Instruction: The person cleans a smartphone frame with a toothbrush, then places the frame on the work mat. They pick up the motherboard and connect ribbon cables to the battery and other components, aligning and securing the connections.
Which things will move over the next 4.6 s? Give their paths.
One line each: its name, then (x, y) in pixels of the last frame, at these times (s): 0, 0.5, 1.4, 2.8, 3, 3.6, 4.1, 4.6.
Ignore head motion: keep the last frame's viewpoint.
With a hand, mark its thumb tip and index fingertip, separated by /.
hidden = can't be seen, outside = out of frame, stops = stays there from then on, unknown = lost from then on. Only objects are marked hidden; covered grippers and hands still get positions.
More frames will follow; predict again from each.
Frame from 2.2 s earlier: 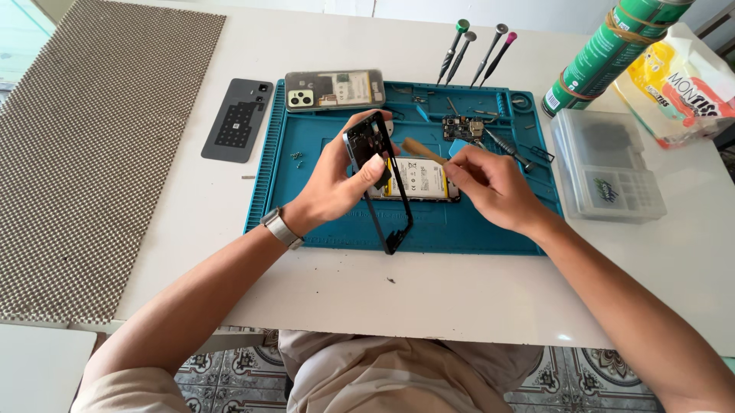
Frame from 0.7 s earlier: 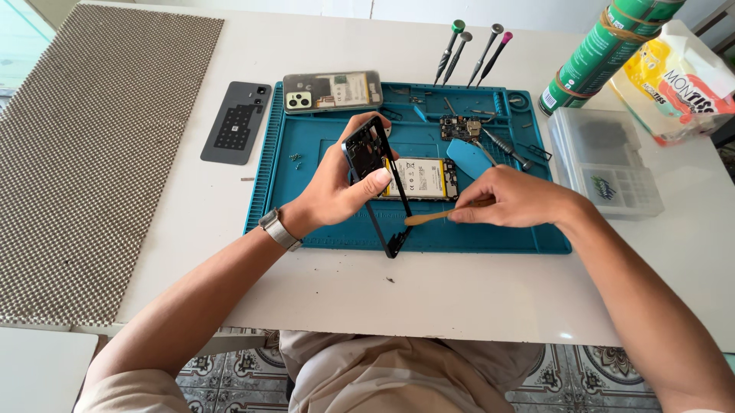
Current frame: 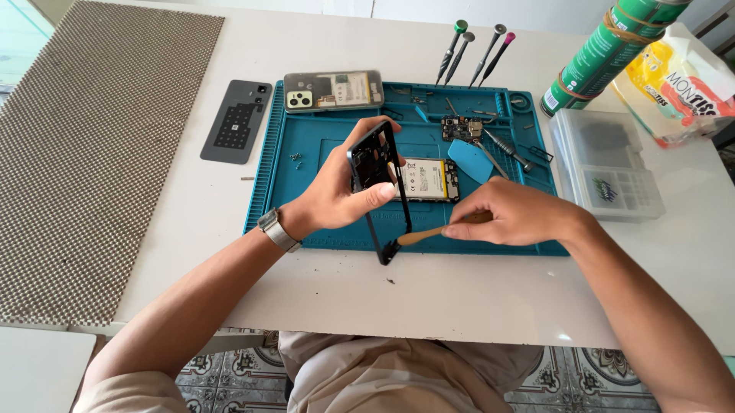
black smartphone frame: (380, 190) (388, 183) (401, 199) (365, 164) (365, 166) (380, 172) (378, 172) (358, 154)
wooden toothbrush: (443, 229) (439, 224) (417, 238) (458, 231) (414, 242) (419, 241) (471, 228) (443, 232)
left hand: (397, 194)/(398, 127) (398, 166)/(427, 168) (345, 187)/(430, 196) (305, 131)/(401, 167) (305, 131)/(399, 164) (324, 138)/(413, 170) (326, 141)/(415, 174) (298, 133)/(390, 147)
right hand: (449, 237)/(459, 240) (442, 235)/(458, 232) (419, 246)/(441, 245) (458, 237)/(503, 246) (415, 249)/(438, 251) (422, 251)/(448, 255) (471, 234)/(512, 238) (442, 240)/(472, 236)

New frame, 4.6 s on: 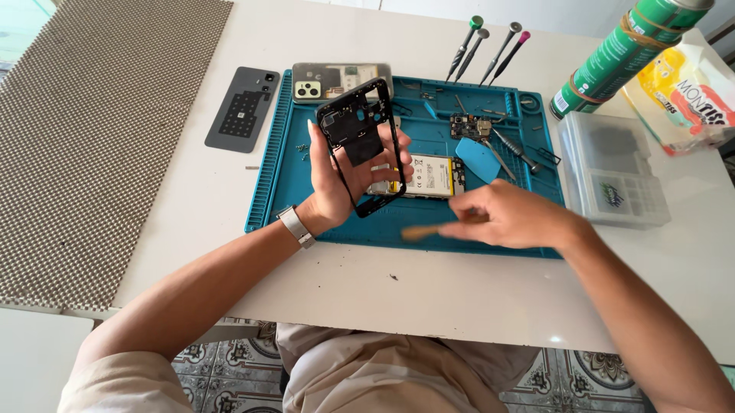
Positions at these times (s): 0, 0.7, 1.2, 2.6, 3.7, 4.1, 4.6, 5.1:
black smartphone frame: (364, 147) (391, 170) (395, 170) (397, 171) (385, 168) (420, 193) (385, 145) (363, 117)
wooden toothbrush: (447, 228) (419, 218) (454, 191) (449, 202) (449, 168) (441, 163) (423, 187) (447, 173)
left hand: (304, 123)/(396, 140) (351, 142)/(417, 162) (369, 144)/(418, 153) (375, 148)/(413, 144) (347, 111)/(423, 143) (384, 159)/(418, 120) (351, 134)/(380, 94) (367, 141)/(365, 68)
right hand: (445, 236)/(475, 233) (423, 229)/(447, 218) (458, 200)/(485, 192) (456, 211)/(466, 201) (460, 179)/(469, 168) (454, 181)/(446, 154) (440, 202)/(423, 179) (455, 181)/(456, 174)

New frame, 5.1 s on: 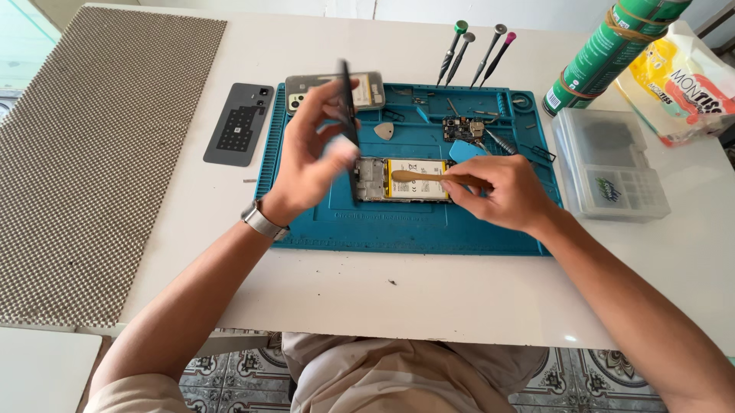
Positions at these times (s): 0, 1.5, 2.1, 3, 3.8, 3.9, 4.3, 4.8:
black smartphone frame: (349, 128) (352, 167) (370, 203) (370, 212) (371, 207) (373, 208) (338, 156) (371, 125)
wooden toothbrush: (439, 178) (428, 195) (439, 165) (426, 189) (443, 167) (447, 166) (456, 150) (460, 137)
left hand: (354, 151)/(350, 81) (323, 131)/(363, 84) (374, 139)/(419, 149) (389, 155)/(433, 165) (384, 148)/(430, 157) (387, 146)/(431, 153) (321, 100)/(364, 89) (322, 99)/(322, 90)
right hand: (447, 186)/(448, 179) (436, 205)/(439, 197) (447, 173)/(456, 167) (431, 198)/(448, 191) (445, 174)/(464, 172) (447, 174)/(473, 175) (458, 158)/(478, 164) (476, 149)/(478, 142)

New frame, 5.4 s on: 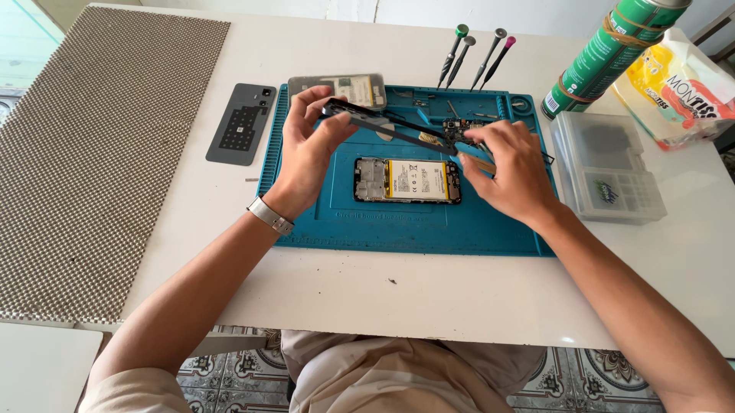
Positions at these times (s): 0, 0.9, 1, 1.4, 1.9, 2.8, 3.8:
black smartphone frame: (393, 126) (424, 144) (425, 141) (450, 115) (459, 108) (427, 140) (393, 101)
left hand: (342, 117)/(330, 89) (382, 186)/(386, 115) (370, 167)/(374, 105) (290, 142)/(304, 135) (287, 142)/(307, 139) (371, 171)/(373, 110) (340, 115)/(312, 133)
right hand: (461, 160)/(467, 136) (453, 170)/(469, 118) (454, 167)/(473, 117) (461, 154)/(501, 99) (473, 146)/(514, 94) (457, 157)/(482, 121) (436, 210)/(433, 173)

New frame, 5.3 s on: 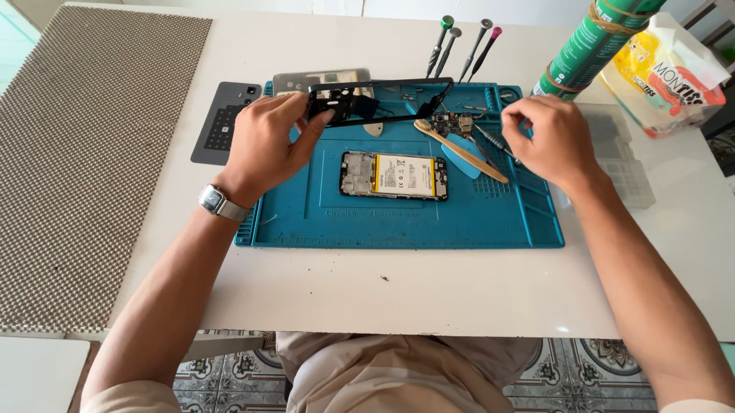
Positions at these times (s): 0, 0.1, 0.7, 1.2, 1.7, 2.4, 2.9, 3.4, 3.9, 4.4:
black smartphone frame: (379, 102) (379, 100) (377, 106) (381, 112) (387, 117) (397, 122) (398, 123) (399, 126) (398, 138) (411, 133)
left hand: (328, 112)/(302, 130) (326, 111)/(302, 130) (327, 113)/(303, 132) (331, 119)/(308, 138) (339, 127)/(315, 142) (344, 123)/(346, 148) (343, 123)/(341, 148) (343, 124)/(342, 150) (348, 133)/(357, 152) (371, 153)/(367, 160)
right hand: (508, 119)/(510, 121) (505, 127)/(509, 130) (479, 150)/(487, 151) (466, 140)/(470, 140) (484, 120)/(488, 119) (478, 138)/(490, 133) (482, 131)/(479, 120) (477, 130)/(472, 120) (497, 113)/(492, 98) (495, 115)/(497, 96)

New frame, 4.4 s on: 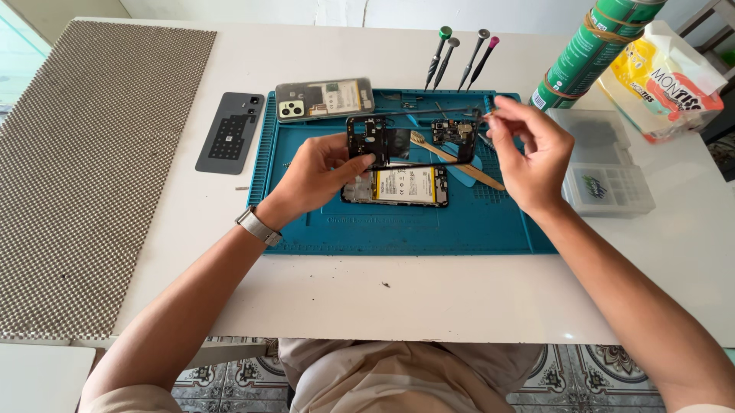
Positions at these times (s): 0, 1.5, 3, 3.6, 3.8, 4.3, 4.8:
black smartphone frame: (411, 140) (406, 125) (428, 156) (432, 186) (436, 193) (436, 196) (433, 180)
left hand: (372, 160)/(369, 167) (356, 139)/(356, 147) (370, 153)/(370, 159) (371, 172)/(373, 174) (378, 179)/(381, 178) (382, 181)/(384, 179) (373, 170)/(371, 172)
right hand: (494, 121)/(495, 103) (500, 117)/(499, 104) (462, 146)/(455, 146) (435, 188)/(432, 178) (436, 187)/(428, 180) (432, 193)/(420, 195) (441, 170)/(432, 182)

